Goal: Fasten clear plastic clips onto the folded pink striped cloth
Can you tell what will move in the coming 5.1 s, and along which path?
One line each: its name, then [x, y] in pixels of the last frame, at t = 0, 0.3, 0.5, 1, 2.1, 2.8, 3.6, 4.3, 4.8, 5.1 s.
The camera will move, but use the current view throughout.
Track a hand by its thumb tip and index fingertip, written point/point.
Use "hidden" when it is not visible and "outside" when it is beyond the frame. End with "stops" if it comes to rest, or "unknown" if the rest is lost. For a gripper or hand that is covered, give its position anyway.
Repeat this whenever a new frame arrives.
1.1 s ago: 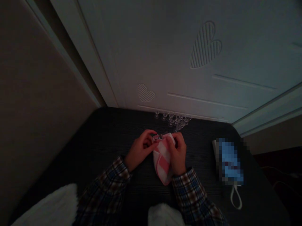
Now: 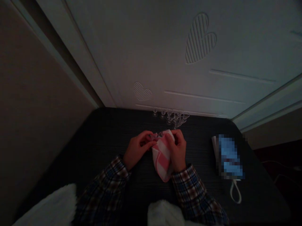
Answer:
left hand: [156, 142]/[155, 137] [152, 137]/[154, 143] [153, 138]/[156, 136] [157, 144]/[154, 131] [152, 136]/[154, 134] [153, 139]/[153, 131] [151, 138]/[153, 131] [152, 140]/[156, 134] [156, 145]/[158, 136] [156, 144]/[159, 136]
right hand: [168, 135]/[166, 136] [166, 137]/[165, 137] [166, 136]/[165, 137] [167, 136]/[166, 139] [175, 132]/[167, 131] [169, 139]/[164, 130] [163, 140]/[163, 127] [166, 134]/[161, 129] [169, 134]/[163, 130] [170, 135]/[164, 131]

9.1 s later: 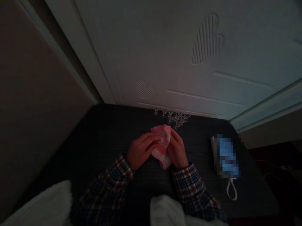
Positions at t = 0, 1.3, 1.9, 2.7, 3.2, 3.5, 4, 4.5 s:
pink and white striped cloth: [161, 148] [161, 157] [163, 157] [162, 153] [160, 157] [168, 150] stops
clear plastic clip: [161, 136] [158, 143] [159, 145] [162, 140] [160, 142] [171, 137] [173, 136] [170, 137]
left hand: [157, 145]/[161, 142] [157, 142]/[159, 143] [162, 148]/[163, 134] [139, 126]/[145, 120] [135, 125]/[144, 119] [126, 121]/[137, 116] [133, 124]/[143, 119] [125, 121]/[136, 118]
right hand: [170, 134]/[167, 127] [170, 140]/[167, 131] [174, 136]/[169, 135] [177, 135]/[174, 131] [174, 136]/[170, 133] [185, 134]/[179, 133] [186, 135]/[179, 136] [181, 135]/[174, 139]

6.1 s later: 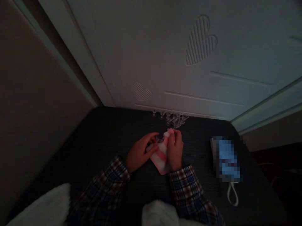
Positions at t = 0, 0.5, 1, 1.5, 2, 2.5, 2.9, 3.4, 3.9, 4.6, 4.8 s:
pink and white striped cloth: [161, 154] [158, 155] [156, 158] [156, 156] [157, 156] [157, 155] [156, 155] [158, 154] [158, 156] stops
clear plastic clip: [158, 139] [155, 141] [154, 141] [153, 141] [151, 142] [154, 140] [154, 142] [156, 140] [156, 144] stops
left hand: [157, 146]/[159, 135] [155, 145]/[157, 141] [155, 146]/[162, 137] [152, 147]/[161, 139] [152, 147]/[156, 135] [155, 147]/[155, 137] [154, 145]/[154, 139] [156, 147]/[156, 137] [157, 150]/[156, 144] [156, 147]/[154, 148] [156, 148]/[154, 148]
right hand: [173, 134]/[169, 133] [168, 135]/[165, 132] [163, 138]/[158, 137] [161, 138]/[162, 133] [160, 140]/[159, 139] [165, 138]/[163, 139] [163, 139]/[162, 140] [168, 137]/[163, 138] [169, 138]/[161, 142] [167, 139]/[161, 141] [167, 140]/[161, 141]

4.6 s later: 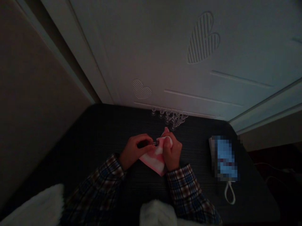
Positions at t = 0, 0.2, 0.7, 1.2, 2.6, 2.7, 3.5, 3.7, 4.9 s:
pink and white striped cloth: [157, 155] [156, 155] [157, 155] [157, 155] [155, 153] [154, 152] [156, 153] [156, 152] [160, 149]
left hand: [155, 146]/[153, 147] [155, 147]/[153, 147] [155, 145]/[155, 142] [154, 143]/[156, 136] [152, 140]/[152, 140] [152, 140]/[152, 140] [153, 141]/[153, 144] [152, 139]/[151, 140] [156, 147]/[157, 138]
right hand: [167, 138]/[160, 140] [167, 138]/[160, 140] [166, 138]/[162, 139] [166, 138]/[162, 136] [167, 134]/[160, 131] [164, 134]/[159, 134] [167, 133]/[166, 133] [170, 134]/[170, 129] [163, 139]/[164, 144]

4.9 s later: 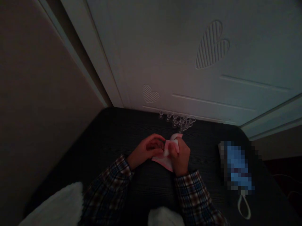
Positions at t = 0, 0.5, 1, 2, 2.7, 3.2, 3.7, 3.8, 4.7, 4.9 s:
pink and white striped cloth: [168, 153] [164, 155] [164, 151] [165, 153] [168, 152] [166, 152] [162, 150] [162, 151] [164, 148] [164, 148]
clear plastic clip: [161, 146] hidden hidden [157, 140] [157, 141] hidden hidden hidden hidden hidden
left hand: [164, 151]/[165, 142] [160, 143]/[166, 138] [161, 144]/[162, 144] [156, 142]/[161, 138] [162, 146]/[163, 137] [163, 149]/[166, 142] [160, 143]/[157, 150] [160, 143]/[157, 150] [162, 149]/[162, 141] [163, 149]/[162, 143]
right hand: [171, 142]/[172, 148] [165, 144]/[167, 146] [162, 146]/[163, 146] [166, 148]/[162, 144] [166, 146]/[165, 146] [161, 148]/[163, 148] [158, 149]/[162, 147] [159, 149]/[160, 147] [162, 147]/[160, 142] [163, 147]/[160, 141]

